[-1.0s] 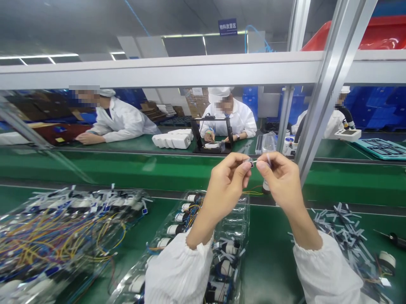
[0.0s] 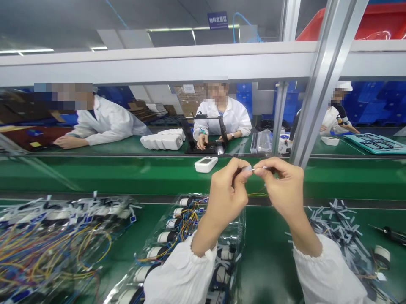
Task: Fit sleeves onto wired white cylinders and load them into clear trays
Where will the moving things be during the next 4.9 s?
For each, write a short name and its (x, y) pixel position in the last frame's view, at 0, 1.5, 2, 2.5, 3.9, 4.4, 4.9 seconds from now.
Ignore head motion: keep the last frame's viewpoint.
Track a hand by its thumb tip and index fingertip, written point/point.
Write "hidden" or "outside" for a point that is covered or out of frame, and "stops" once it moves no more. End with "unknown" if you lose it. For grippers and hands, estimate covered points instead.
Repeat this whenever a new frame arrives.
wired white cylinder with sleeves: hidden hidden (272, 197) hidden (258, 189) (228, 230) (223, 237)
left hand: (246, 170)/(250, 175) (244, 172)/(248, 178) (251, 173)/(254, 182) (247, 172)/(252, 178) (213, 179)/(209, 177) (180, 208)/(192, 207) (180, 211)/(196, 210)
right hand: (256, 168)/(254, 172) (254, 170)/(251, 175) (256, 177)/(260, 178) (261, 174)/(253, 178) (268, 164)/(269, 166) (238, 228)/(231, 229) (230, 238)/(226, 230)

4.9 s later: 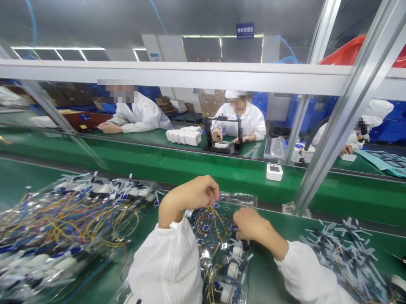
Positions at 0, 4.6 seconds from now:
wired white cylinder with blue square part: (398, 285) outside
right hand: (241, 235)/(238, 227) outside

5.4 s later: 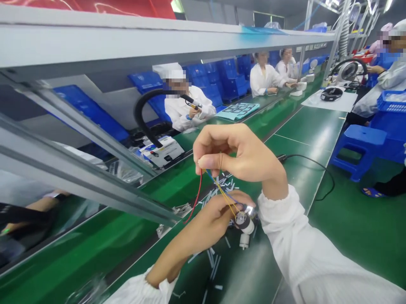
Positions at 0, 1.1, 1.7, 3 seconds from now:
wired white cylinder with blue square part: (245, 222) (222, 208) (217, 220) (243, 171)
wired white cylinder with metal valve: (244, 240) (229, 250) (217, 256) (220, 253)
left hand: (242, 202)/(255, 207) (233, 211)/(232, 215) (192, 195)/(200, 199) (172, 166)/(171, 169)
right hand: (192, 163)/(201, 163) (199, 159)/(219, 153) (206, 173)/(210, 175) (273, 92)/(278, 99)

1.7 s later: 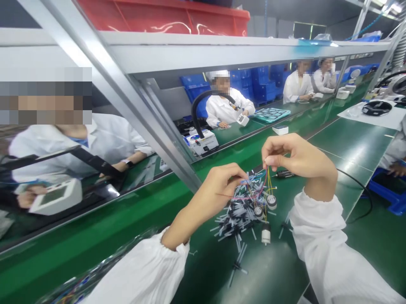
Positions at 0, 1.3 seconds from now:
wired white cylinder with blue square part: (271, 203) (292, 167)
left hand: (242, 179)/(248, 185) (230, 152)/(231, 155)
right hand: (264, 162)/(268, 164) (343, 100)/(346, 106)

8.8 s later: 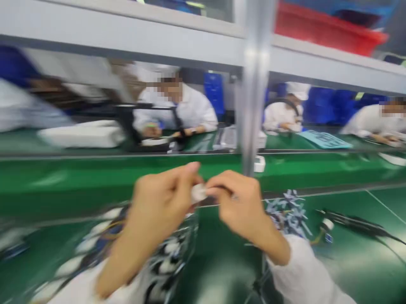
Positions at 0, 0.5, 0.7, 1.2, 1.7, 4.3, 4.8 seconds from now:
wired white cylinder with metal valve: hidden hidden hidden hidden hidden (232, 197) (223, 209)
left hand: (206, 167)/(204, 186) (192, 177)/(195, 188) (199, 177)/(198, 186) (193, 167)/(193, 185) (191, 167)/(187, 190) unknown
right hand: (205, 185)/(195, 201) (211, 189)/(189, 203) (210, 189)/(196, 203) (205, 183)/(195, 196) (193, 191)/(194, 189) (198, 174)/(213, 173) (208, 176)/(210, 179)

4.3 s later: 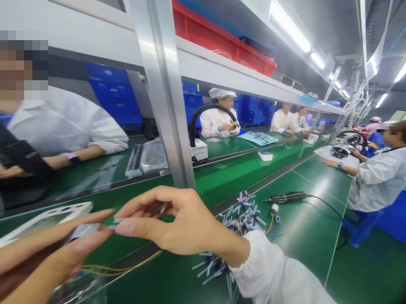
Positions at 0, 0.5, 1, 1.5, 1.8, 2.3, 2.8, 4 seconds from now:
wired white cylinder with metal valve: (166, 243) (149, 274) (146, 267) (146, 266) (145, 263) hidden hidden outside
right hand: (74, 246)/(121, 224) (104, 237)/(111, 239) (120, 224)/(124, 231) (119, 226)/(119, 237) (124, 226)/(119, 238) (127, 231)/(116, 248) (135, 224)/(120, 248) (121, 232)/(143, 223)

